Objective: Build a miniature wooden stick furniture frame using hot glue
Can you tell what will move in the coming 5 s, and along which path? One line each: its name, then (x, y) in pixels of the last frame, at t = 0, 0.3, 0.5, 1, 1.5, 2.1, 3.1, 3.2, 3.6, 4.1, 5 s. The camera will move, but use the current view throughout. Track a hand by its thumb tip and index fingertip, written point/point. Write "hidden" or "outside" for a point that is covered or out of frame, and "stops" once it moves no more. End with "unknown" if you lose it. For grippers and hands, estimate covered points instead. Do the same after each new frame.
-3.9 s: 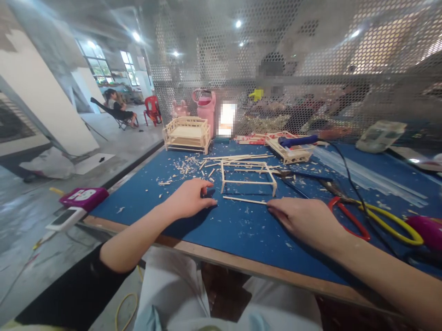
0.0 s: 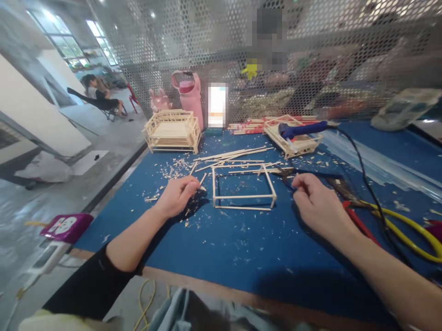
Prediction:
left hand: (197, 181)/(198, 191) (190, 171)/(196, 172) (192, 172)/(200, 171) (205, 175)/(215, 176) (201, 148)/(206, 147) (209, 168)/(213, 161) (224, 173)/(228, 168) (247, 182)/(248, 178) (274, 192)/(275, 191) (274, 191)/(275, 196) (265, 193)/(277, 192)
right hand: (298, 192)/(293, 189) (294, 193)/(289, 191) (292, 206)/(278, 195) (285, 188)/(278, 194) (293, 183)/(288, 192) (289, 191)/(292, 199) (311, 184)/(303, 174) (300, 191)/(287, 181) (277, 196)/(269, 201) (275, 196)/(270, 203) (275, 194)/(272, 203)

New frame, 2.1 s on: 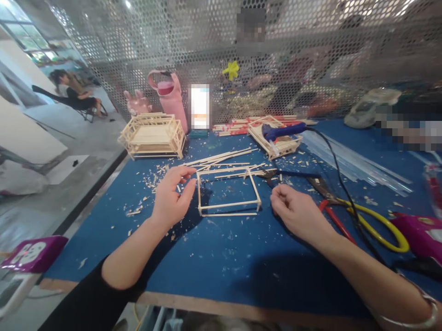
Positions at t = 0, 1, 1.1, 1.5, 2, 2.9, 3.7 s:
left hand: (193, 179)/(196, 172) (207, 186)/(211, 179) (231, 194)/(233, 188) (259, 198)/(261, 197) (260, 197)/(261, 201) (250, 201)/(262, 198) (244, 241)/(253, 252)
right hand: (273, 196)/(277, 205) (293, 190)/(285, 180) (283, 196)/(272, 186) (262, 201)/(256, 206) (261, 200)/(257, 208) (261, 200)/(259, 208) (296, 188)/(295, 188)

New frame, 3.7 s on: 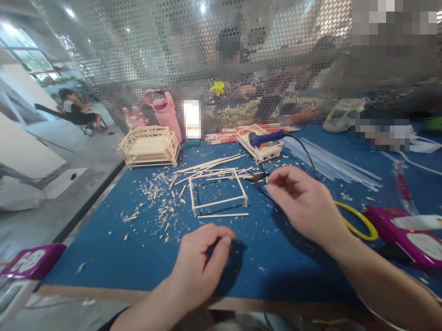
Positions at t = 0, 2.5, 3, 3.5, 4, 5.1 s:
scissors with red and yellow handles: (351, 219) (312, 216) (313, 210) (318, 215) stops
left hand: (226, 235)/(235, 245) outside/(271, 309) (212, 284)/(217, 245) (204, 261)/(212, 248) (189, 225)/(191, 214) (204, 215)/(196, 223)
right hand: (269, 186)/(269, 187) (316, 210)/(320, 200) (308, 213)/(315, 209) (272, 224)/(269, 227) (234, 216)/(237, 221) (234, 209)/(233, 210)

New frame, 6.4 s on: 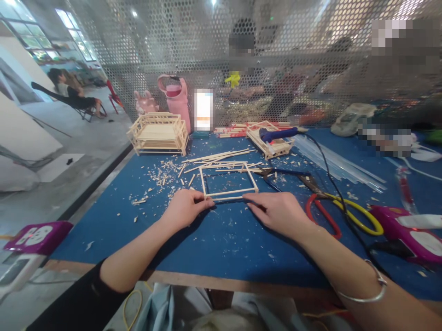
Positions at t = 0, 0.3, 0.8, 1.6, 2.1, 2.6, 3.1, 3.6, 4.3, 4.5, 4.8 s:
short wooden stick: (229, 199) (232, 209) (248, 239) (244, 231) (254, 236) (255, 237) (264, 223) (275, 233) (283, 237) (277, 230) (251, 231)
scissors with red and yellow handles: (331, 205) (331, 205) (331, 205) (322, 205) (325, 208) (351, 203) (344, 251) (331, 260) (336, 263) (338, 257) (329, 235)
left hand: (213, 202)/(208, 207) (205, 218)/(202, 200) (253, 242)/(263, 253) (253, 232)/(254, 245) (260, 238)/(261, 251) (258, 237)/(261, 250) (266, 225)/(274, 227) (277, 233)/(292, 233) (280, 239)/(298, 236) (274, 232)/(290, 234) (247, 234)/(265, 232)
right hand: (251, 202)/(245, 200) (258, 210)/(256, 216) (297, 209)/(297, 196) (319, 208)/(318, 196) (335, 214)/(322, 205) (331, 200)/(334, 190) (320, 250)/(300, 226) (299, 248)/(300, 235) (315, 253)/(328, 267) (310, 242)/(328, 259) unknown

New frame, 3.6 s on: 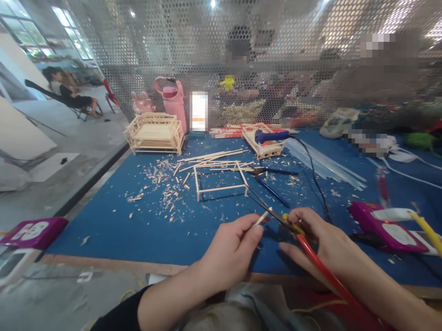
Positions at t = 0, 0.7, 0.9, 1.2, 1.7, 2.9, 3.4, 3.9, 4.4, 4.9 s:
short wooden stick: (257, 223) (263, 226) (259, 220) (239, 224) (231, 232) (219, 199) (223, 196) stops
scissors with red and yellow handles: (307, 248) (312, 251) (312, 245) (308, 227) (303, 208) stops
left hand: (261, 225)/(275, 226) (264, 230)/(280, 228) (259, 225)/(274, 227) (236, 228)/(253, 226) (225, 236)/(230, 238) (204, 205)/(195, 208) (203, 199)/(201, 205) (204, 198)/(201, 205) (203, 198)/(200, 203) (202, 196)/(202, 200)
right hand: (282, 240)/(284, 228) (296, 244)/(307, 256) (291, 233)/(306, 248) unknown

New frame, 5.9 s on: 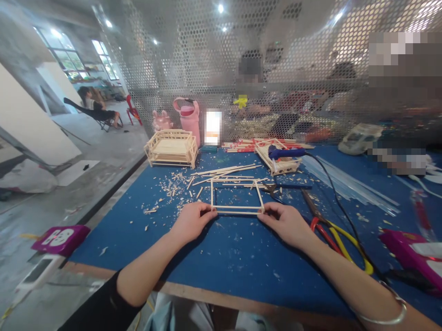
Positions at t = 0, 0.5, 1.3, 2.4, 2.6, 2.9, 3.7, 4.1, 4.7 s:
short wooden stick: (238, 212) (237, 214) (238, 215) (242, 216) (243, 218) (245, 224) (267, 252) (263, 244) (239, 254)
left hand: (216, 212)/(216, 218) (215, 217)/(213, 220) (207, 214)/(211, 204) (238, 229)/(241, 226) (233, 226)/(238, 226) (232, 227)/(237, 226) (254, 260)/(260, 263) (252, 256)/(257, 257) (235, 264)/(233, 265)
right hand: (258, 214)/(260, 219) (258, 215)/(261, 220) (286, 211)/(289, 200) unknown

